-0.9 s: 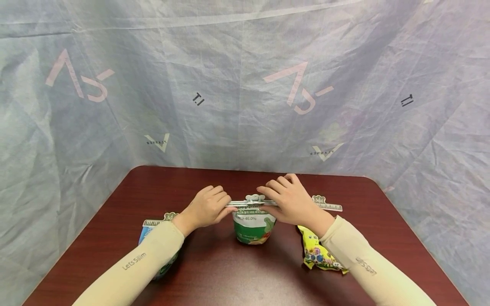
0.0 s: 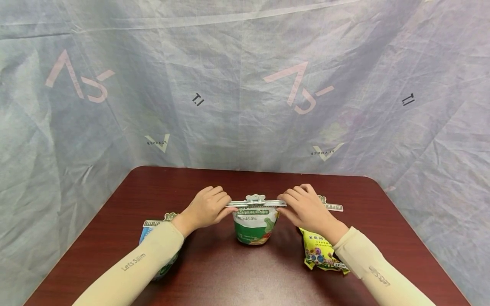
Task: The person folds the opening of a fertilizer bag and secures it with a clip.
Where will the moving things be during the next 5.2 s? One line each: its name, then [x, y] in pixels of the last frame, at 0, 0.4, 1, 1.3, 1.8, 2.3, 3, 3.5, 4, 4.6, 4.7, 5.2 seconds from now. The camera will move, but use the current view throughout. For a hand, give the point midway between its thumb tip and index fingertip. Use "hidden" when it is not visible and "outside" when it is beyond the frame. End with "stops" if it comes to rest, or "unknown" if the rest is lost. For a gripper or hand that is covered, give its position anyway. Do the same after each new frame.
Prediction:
green and white fertilizer bag: [254, 226] [255, 226] [254, 226] [254, 226] [254, 226] [253, 225] [253, 225] [253, 226] [251, 230] [248, 237] [247, 238] [245, 242]
white piano-key clip: [256, 202] [256, 202] [256, 202] [256, 202] [255, 202] [255, 201] [255, 200] [254, 200] [252, 200] [249, 203] stops

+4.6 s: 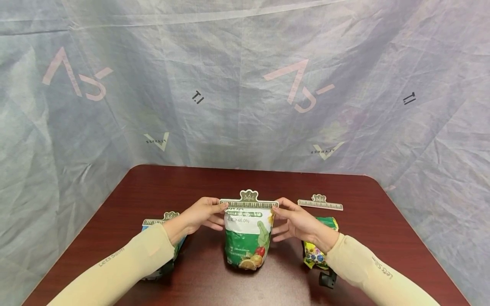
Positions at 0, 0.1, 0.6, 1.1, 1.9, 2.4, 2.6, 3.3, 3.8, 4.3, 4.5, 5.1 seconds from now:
green and white fertilizer bag: [248, 236] [247, 237] [245, 241] [243, 243] [242, 246] stops
white piano-key clip: [249, 202] [247, 203] [243, 203] [243, 208] [242, 214] [242, 215] stops
right hand: [274, 208] [273, 209] [271, 210] [269, 212] [266, 215] stops

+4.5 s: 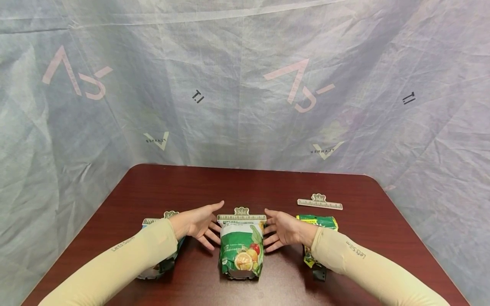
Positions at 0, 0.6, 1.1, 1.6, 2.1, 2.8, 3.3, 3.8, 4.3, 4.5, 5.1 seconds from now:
left hand: [221, 213] [220, 213] [222, 213] [228, 212] [230, 209] [242, 206] [256, 208] [268, 205] [277, 203] [280, 202] [290, 204]
right hand: [265, 217] [266, 218] [266, 218] [268, 219] [269, 219] [277, 216] [290, 213] [301, 212] [309, 214] [312, 214] [318, 215]

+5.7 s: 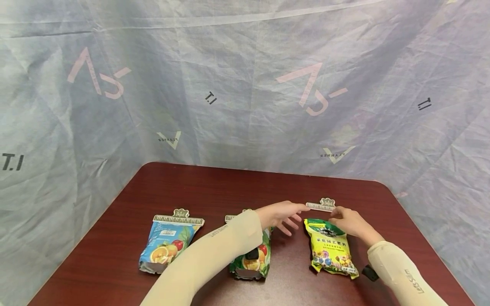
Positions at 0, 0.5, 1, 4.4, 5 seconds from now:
left hand: [308, 212] [315, 212] [323, 213] unknown

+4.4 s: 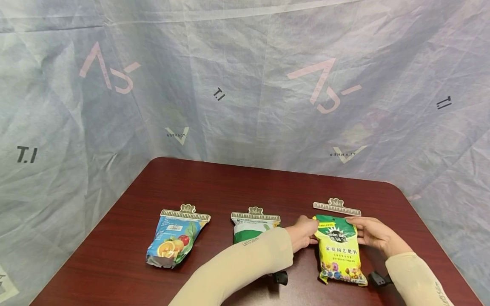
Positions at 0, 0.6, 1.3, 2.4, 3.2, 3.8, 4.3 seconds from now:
yellow fertilizer bag: [338, 248] [338, 248] [336, 247] [329, 245] [319, 241] [313, 238] [309, 234]
right hand: [348, 219] [347, 219] [347, 217] [344, 216] [339, 214] [335, 213] [334, 211]

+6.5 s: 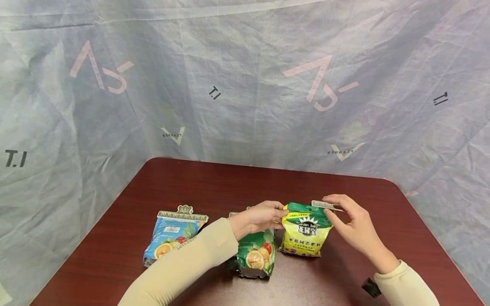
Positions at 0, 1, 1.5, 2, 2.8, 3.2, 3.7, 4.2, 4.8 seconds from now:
right hand: [325, 208] [316, 225] [315, 226] [315, 229] stops

